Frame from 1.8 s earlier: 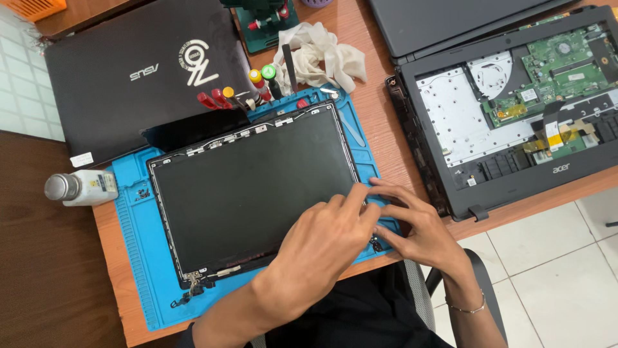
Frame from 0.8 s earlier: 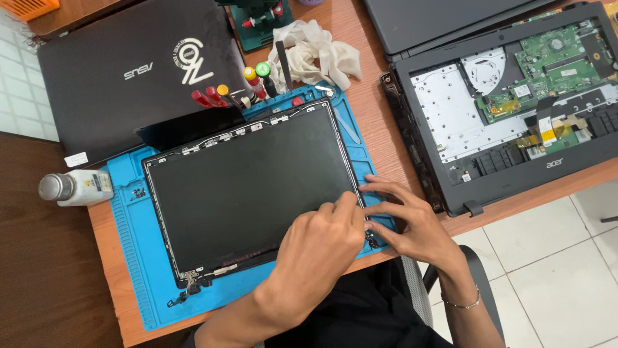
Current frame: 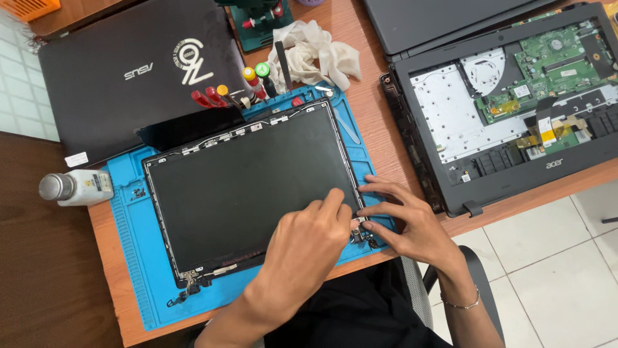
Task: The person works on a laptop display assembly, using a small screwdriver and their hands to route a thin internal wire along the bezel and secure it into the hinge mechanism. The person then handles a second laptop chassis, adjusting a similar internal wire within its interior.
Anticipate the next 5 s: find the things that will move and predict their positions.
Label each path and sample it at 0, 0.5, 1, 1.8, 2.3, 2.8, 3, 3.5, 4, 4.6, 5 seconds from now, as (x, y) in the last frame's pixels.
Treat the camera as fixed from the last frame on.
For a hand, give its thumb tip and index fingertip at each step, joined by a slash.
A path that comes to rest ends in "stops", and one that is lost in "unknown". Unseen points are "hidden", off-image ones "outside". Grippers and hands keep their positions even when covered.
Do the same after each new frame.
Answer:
small lime-green screwdriver: hidden hidden hidden hidden (336, 227) (264, 247) (208, 263) (101, 267) (103, 256) (98, 266) (131, 266)
left hand: (348, 222)/(334, 225) (346, 222)/(332, 229) (349, 223)/(335, 228) (322, 237)/(329, 230) (339, 232)/(319, 237) (258, 257)/(253, 248) (202, 274)/(199, 258) (103, 290)/(85, 260) (103, 276)/(88, 249) (100, 284)/(89, 256) (129, 275)/(123, 262)
right hand: (365, 229)/(361, 217) (364, 230)/(361, 218) (364, 230)/(360, 219) (364, 230)/(361, 220) (366, 225)/(360, 218) (331, 222)/(314, 204) (274, 234)/(258, 217) (171, 245)/(148, 218) (150, 239)/(118, 212) (151, 241)/(128, 209) (199, 239)/(192, 210)

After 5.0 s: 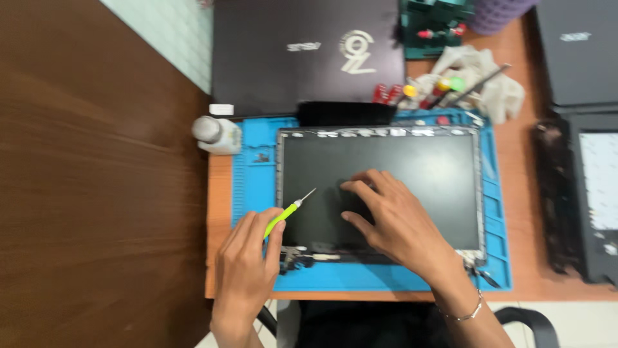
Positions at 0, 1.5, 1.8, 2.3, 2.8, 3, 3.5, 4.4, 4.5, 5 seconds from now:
small lime-green screwdriver: (284, 216) (494, 262) (503, 265) hidden hidden hidden hidden hidden hidden hidden
left hand: (280, 223)/(278, 209) (504, 268)/(489, 259) (520, 272)/(503, 261) (521, 289)/(565, 266) (534, 289)/(544, 278) (548, 294)/(538, 279) (533, 293)/(567, 281) (547, 282)/(550, 285) (547, 289)/(551, 282) (545, 296)/(550, 283)
right hand: (347, 216)/(349, 187) (485, 266)/(483, 243) (484, 265)/(482, 243) (492, 268)/(485, 243) (488, 268)/(484, 243) (488, 268)/(483, 244) (495, 274)/(487, 243) (490, 270)/(488, 245) stops

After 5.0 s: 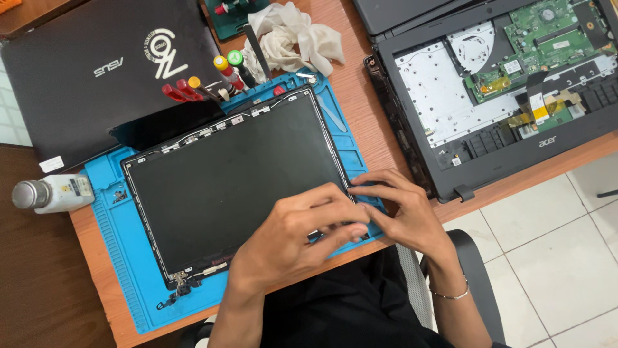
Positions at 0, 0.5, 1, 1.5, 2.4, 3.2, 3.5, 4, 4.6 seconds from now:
left hand: (362, 230)/(365, 216) (359, 229)/(361, 211) (355, 228)/(358, 212) (354, 229)/(357, 215) (352, 233)/(361, 225) (349, 228)/(363, 220) (357, 239)/(353, 223) (354, 239)/(361, 218) (354, 241)/(353, 226)

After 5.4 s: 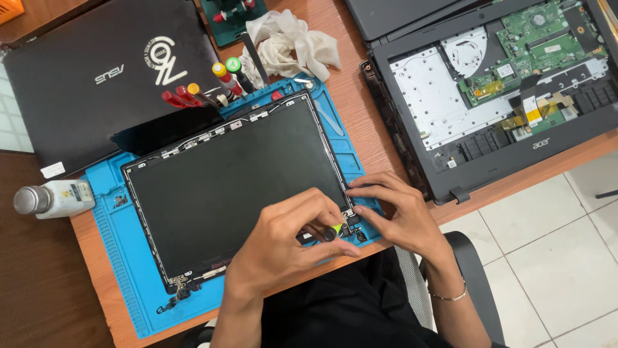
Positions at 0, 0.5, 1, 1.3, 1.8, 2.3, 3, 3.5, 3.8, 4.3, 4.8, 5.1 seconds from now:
small lime-green screwdriver: (333, 231) (329, 223) (278, 237) (183, 261) (79, 295) (62, 267) (62, 270) (54, 273) (52, 283) (105, 292) (250, 259) (293, 247)
left hand: (358, 251)/(333, 223) (351, 242)/(328, 217) (296, 254)/(282, 232) (185, 286)/(173, 261) (70, 320)/(71, 299) (63, 289)/(57, 275) (59, 297)/(57, 279) (48, 301)/(49, 284) (47, 304)/(45, 288) (92, 303)/(97, 288) (253, 260)/(249, 249) (297, 253)/(294, 238)
right hand: (356, 212)/(350, 192) (356, 213)/(350, 193) (337, 210)/(327, 193) (272, 225)/(262, 202) (163, 254)/(151, 224) (123, 241)/(98, 211) (117, 240)/(94, 219) (113, 239)/(91, 212) (127, 235)/(118, 226) (174, 236)/(158, 218) (308, 208)/(293, 197) (342, 222)/(334, 213)

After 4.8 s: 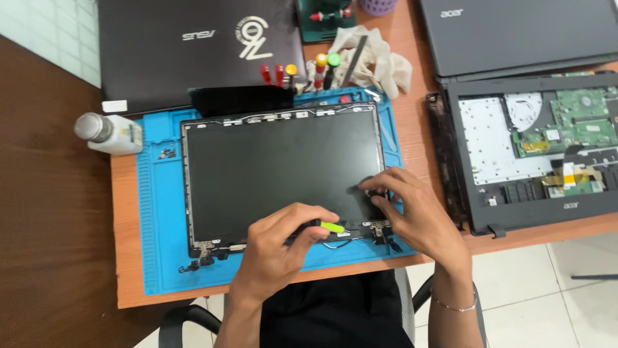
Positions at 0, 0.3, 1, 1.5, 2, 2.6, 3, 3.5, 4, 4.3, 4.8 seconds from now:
small lime-green screwdriver: (328, 226) (368, 227) (385, 227) hidden hidden hidden hidden hidden hidden hidden hidden
left hand: (331, 228)/(329, 217) (372, 233)/(370, 219) (391, 235)/(387, 219) (408, 249)/(409, 232) (422, 255)/(419, 231) (411, 256)/(419, 247) (405, 244)/(421, 244) (407, 243)/(412, 240) (412, 249)/(410, 240) (411, 247)/(416, 244) (418, 253)/(420, 251)
right hand: (372, 201)/(362, 187) (392, 224)/(387, 214) (395, 228)/(392, 217) (398, 228)/(394, 215) (401, 232)/(395, 218) (399, 229)/(396, 215) (401, 230)/(399, 215) (400, 231)/(398, 216) stops

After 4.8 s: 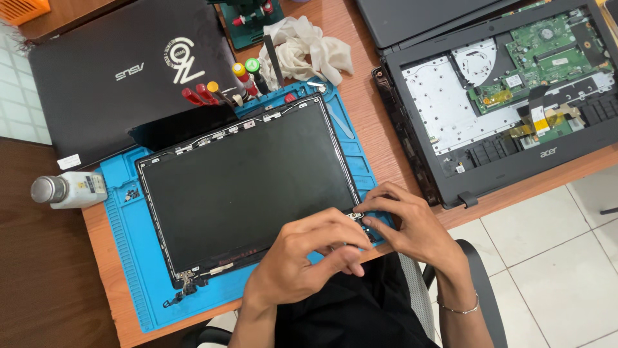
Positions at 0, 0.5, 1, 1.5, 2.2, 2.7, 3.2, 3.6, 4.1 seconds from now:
small lime-green screwdriver: hidden hidden hidden hidden (341, 246) (344, 241) (337, 236) (335, 234) (313, 235)
left hand: (361, 250)/(367, 245) (353, 236)/(368, 236) (359, 252)/(363, 248) (353, 250)/(356, 241) (356, 255)/(355, 240) (360, 256)/(351, 232) (355, 245)/(336, 231) (350, 244)/(333, 229) (324, 243)/(308, 231)

